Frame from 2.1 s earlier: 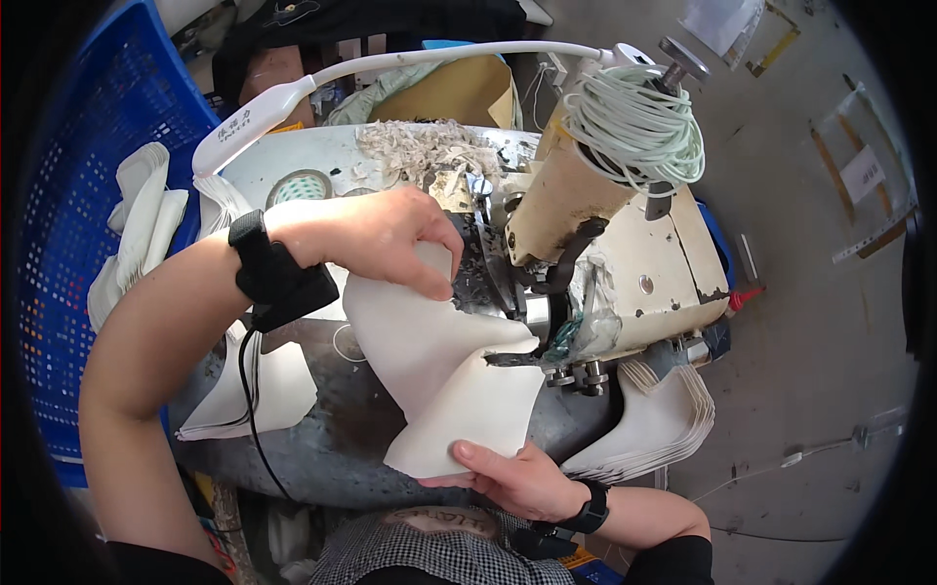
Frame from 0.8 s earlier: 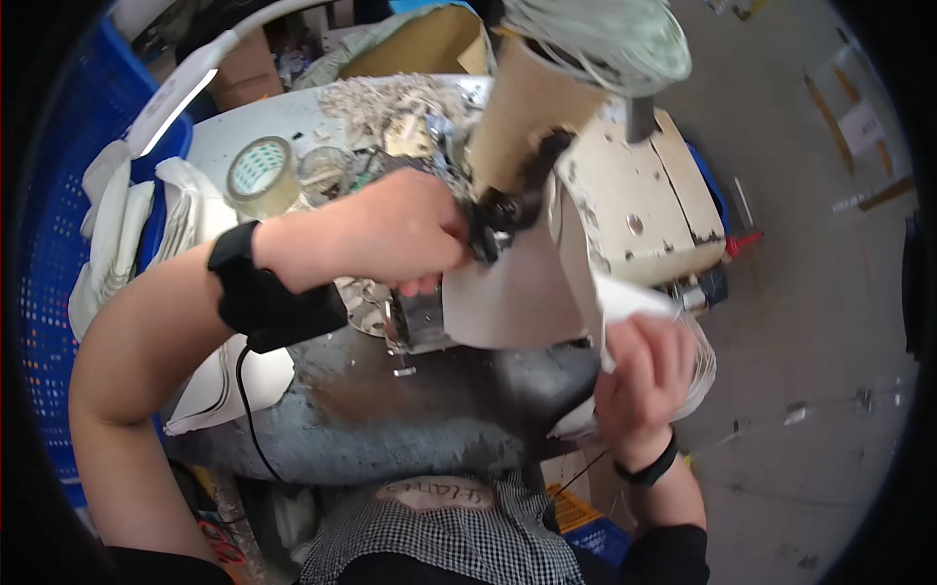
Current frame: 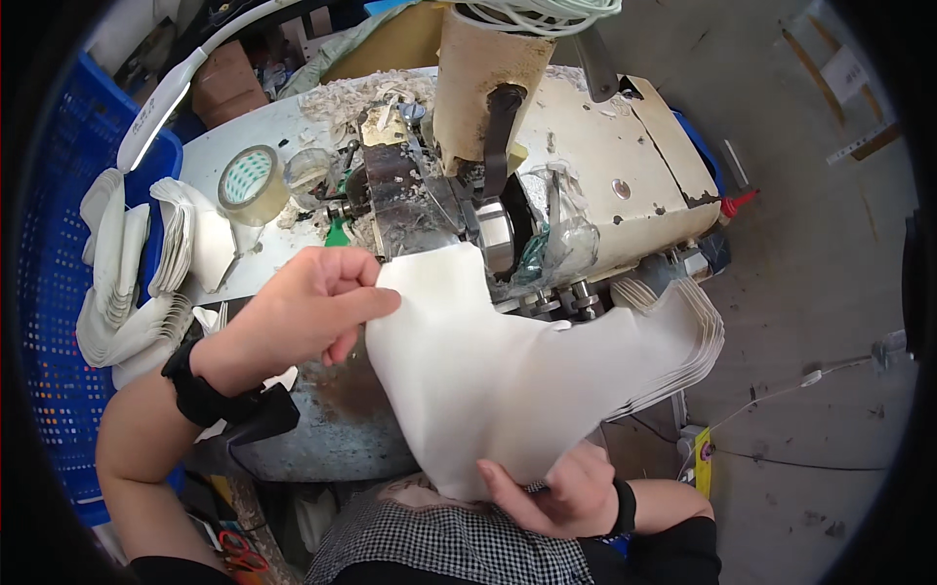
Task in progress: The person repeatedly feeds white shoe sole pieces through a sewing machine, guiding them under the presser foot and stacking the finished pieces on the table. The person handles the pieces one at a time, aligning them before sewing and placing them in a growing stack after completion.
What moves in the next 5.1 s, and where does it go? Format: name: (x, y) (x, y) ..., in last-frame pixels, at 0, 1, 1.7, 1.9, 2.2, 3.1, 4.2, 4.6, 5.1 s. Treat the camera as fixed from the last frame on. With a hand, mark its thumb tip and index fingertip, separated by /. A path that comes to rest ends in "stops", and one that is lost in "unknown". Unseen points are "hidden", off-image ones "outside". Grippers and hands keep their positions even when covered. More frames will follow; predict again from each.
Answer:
white shoe piece: (490, 373) (756, 356) hidden hidden hidden hidden hidden hidden hidden
white shoe piece: hidden hidden hidden hidden hidden hidden (314, 391) (307, 365) (367, 498)
white shoe piece: hidden hidden hidden hidden hidden hidden hidden (302, 377) (266, 381)
small stack of white shoe pieces: (242, 380) (242, 380) (242, 380) (242, 380) (242, 380) (242, 380) (283, 429) (228, 366) (216, 374)
thick stack of white shoe pieces: (674, 344) (674, 344) (681, 336) (678, 335) (658, 357) stops
left hand: (395, 301)/(364, 313) (625, 436)/(632, 347) (613, 395)/(644, 325) (600, 416)/(624, 350) (308, 401)/(300, 374) (230, 417)/(218, 418) (299, 472)/(272, 402) (198, 418)/(185, 387) (248, 449)/(220, 382)
right hand: (484, 467)/(523, 470) (745, 401)/(751, 394) (607, 390)/(631, 346) (635, 384)/(639, 360) (737, 389)/(737, 374) (349, 466)/(353, 417) (356, 360)/(350, 362) (327, 356)/(333, 309) (458, 464)/(426, 433)

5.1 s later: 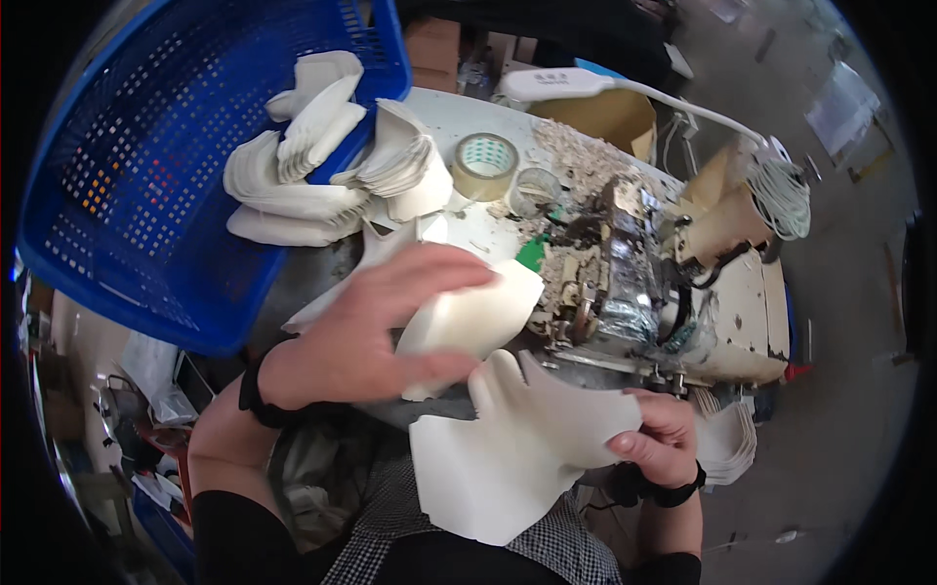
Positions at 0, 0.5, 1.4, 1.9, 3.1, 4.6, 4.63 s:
white shoe piece: (515, 446) (584, 392) (664, 376) (636, 419) (602, 321) (687, 397) (678, 402)
white shoe piece: (471, 319) (481, 388) (481, 388) (538, 222) stops
left hand: (467, 360)/(481, 296) (603, 321)/(593, 321) (593, 331)/(575, 325) (534, 280)/(528, 267) (628, 275)/(621, 268) (701, 359)/(657, 398) (698, 365)/(660, 398)
right hand: (616, 436)/(602, 408) (632, 397)/(626, 397) (700, 376)/(699, 370) (693, 429)/(706, 415) (593, 388)/(597, 343) (720, 442)/(729, 421) (703, 453)/(712, 431)

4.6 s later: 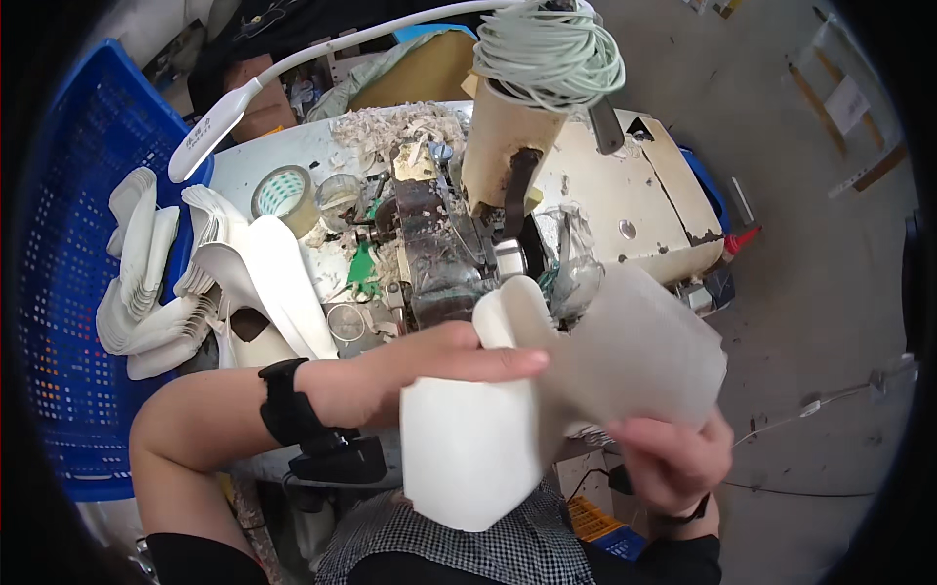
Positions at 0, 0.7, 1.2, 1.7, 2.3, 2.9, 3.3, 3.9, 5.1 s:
white shoe piece: (553, 392) (477, 367) (477, 371) (504, 365) (509, 356) (470, 358) (420, 324) (414, 326) (566, 276)
left hand: (552, 346)/(541, 384) (483, 319)/(459, 345) (475, 327)/(464, 333) (489, 321)/(506, 318) (480, 301)/(475, 318) (432, 309)/(425, 289) (398, 261)/(395, 248) (410, 260)/(404, 249) (464, 282)/(443, 304)
right hand: (624, 435)/(610, 422) (529, 407)/(527, 370) (535, 405)/(533, 368) (566, 391)/(564, 352) (560, 406)/(558, 372) (504, 497)/(487, 425) (403, 514)/(387, 374) (407, 523)/(398, 381) (618, 315)/(620, 294)

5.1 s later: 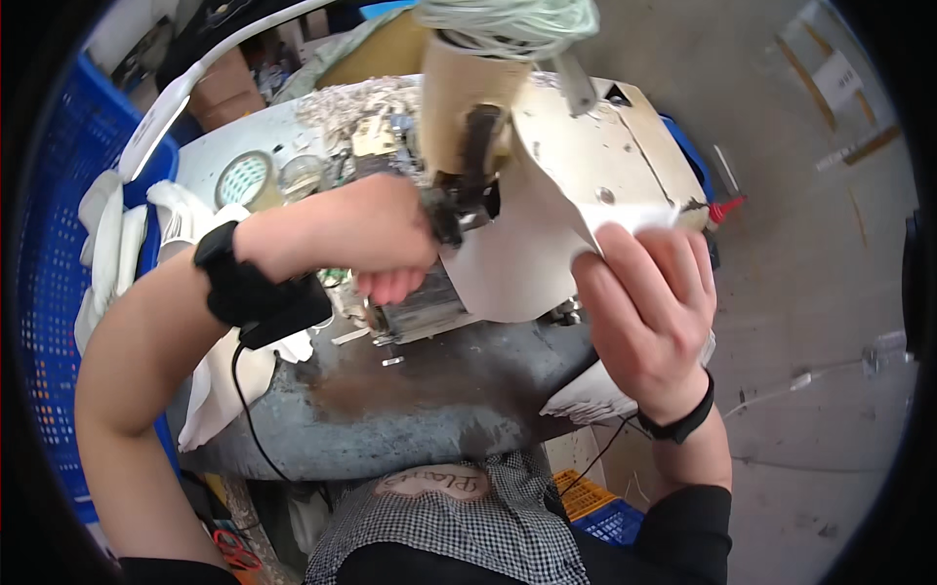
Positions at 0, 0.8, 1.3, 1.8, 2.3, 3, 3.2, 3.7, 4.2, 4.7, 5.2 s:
white shoe piece: (534, 249) (463, 382) (570, 327) (713, 383) hidden hidden hidden hidden hidden hidden hidden
white shoe piece: (233, 265) (233, 265) (233, 265) (233, 265) (233, 265) (233, 265) (224, 271) (380, 370) (430, 387) (454, 361) (411, 376)
thick stack of white shoe pieces: (622, 383) (622, 383) (622, 383) (677, 355) (657, 342) (644, 347) stops
left hand: (426, 261)/(406, 286) (401, 278)/(376, 298) (422, 321)/(402, 318) (611, 433)/(624, 349) (594, 402)/(620, 338) (253, 304)/(215, 292) (252, 296)/(238, 300) (373, 533)/(359, 525) (417, 363)/(410, 320) (422, 299)/(412, 300) (400, 275)/(384, 290)
right hand: (594, 289)/(595, 267) (494, 466)/(483, 442) (622, 391)/(622, 364) (718, 401)/(722, 388) (643, 365)/(671, 344) (708, 387)/(702, 367) (587, 405)/(576, 393) (456, 365)/(442, 316) (486, 389)/(473, 357) (505, 359)/(519, 303) (480, 351)/(474, 314)

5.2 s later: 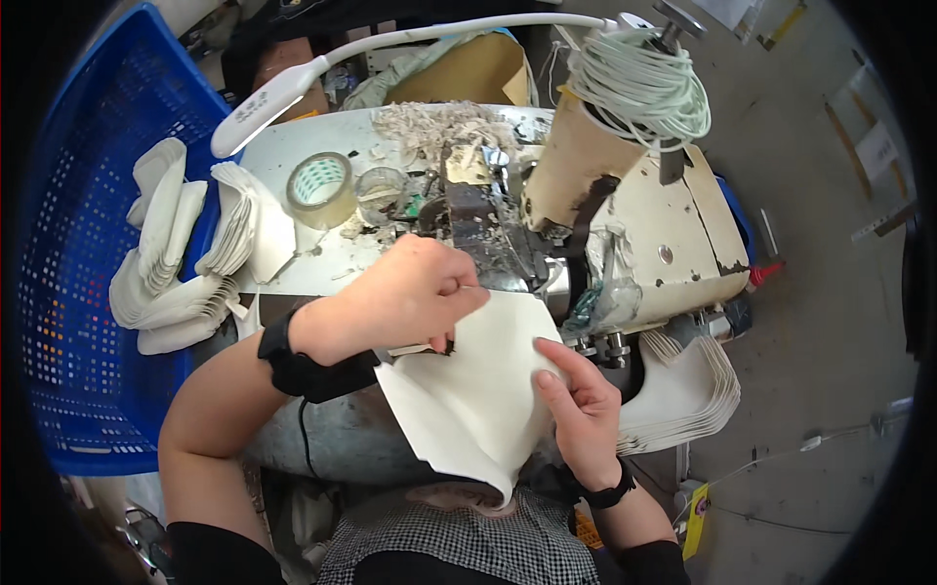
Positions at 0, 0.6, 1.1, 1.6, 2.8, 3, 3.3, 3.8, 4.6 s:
white shoe piece: (471, 395) (477, 415) (490, 392) (484, 460) (575, 371) (561, 425) (515, 395) (443, 337) (571, 333)
left hand: (481, 300)/(462, 311) (465, 314)/(443, 325) (464, 311)/(442, 321) (422, 225)/(422, 191) (533, 313)/(510, 309) (526, 395)/(525, 360) (473, 345)/(466, 325) (457, 274)/(453, 255) (499, 271)/(483, 261)
right hand: (540, 380)/(538, 345) (542, 393)/(532, 358) (546, 388)/(535, 354) (546, 464)/(530, 443) (629, 342)/(622, 330) (641, 392)/(637, 382) (558, 430)/(540, 404) (458, 431)/(449, 355) (590, 362)/(585, 338)

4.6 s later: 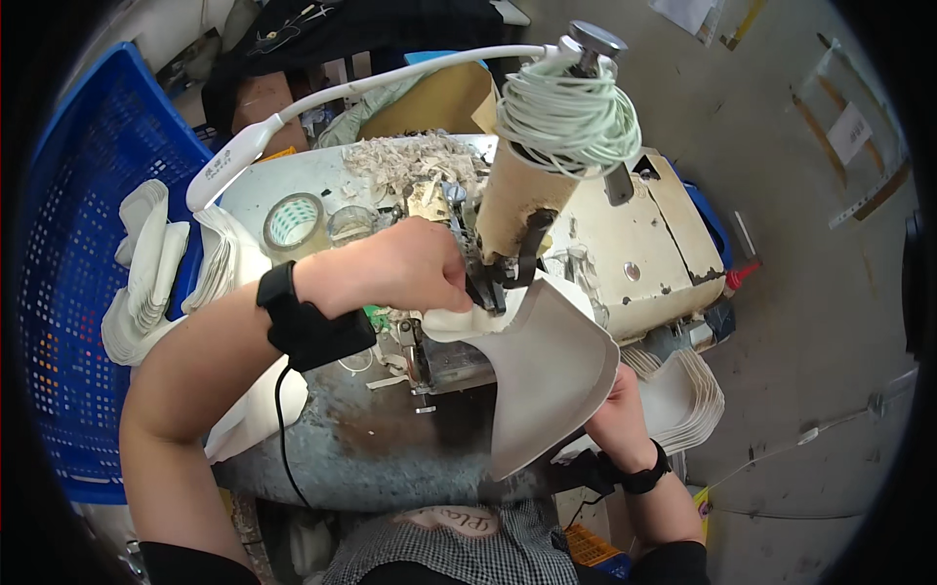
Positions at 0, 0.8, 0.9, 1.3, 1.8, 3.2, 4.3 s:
white shoe piece: (539, 358) (563, 434) (527, 431) (480, 413) (500, 396) (446, 396) (533, 337)
left hand: (461, 305)/(447, 296) (536, 386)/(540, 423) (513, 397)/(513, 418) (477, 363)/(469, 384) (499, 348)/(495, 371) (425, 329)/(423, 314) (476, 309)/(461, 316)
right hand: (560, 386)/(553, 362) (634, 466)/(624, 458) (592, 481)/(583, 465) (522, 458)/(524, 420) (546, 438)/(545, 404) (439, 555)/(431, 446) (584, 410)/(580, 390)

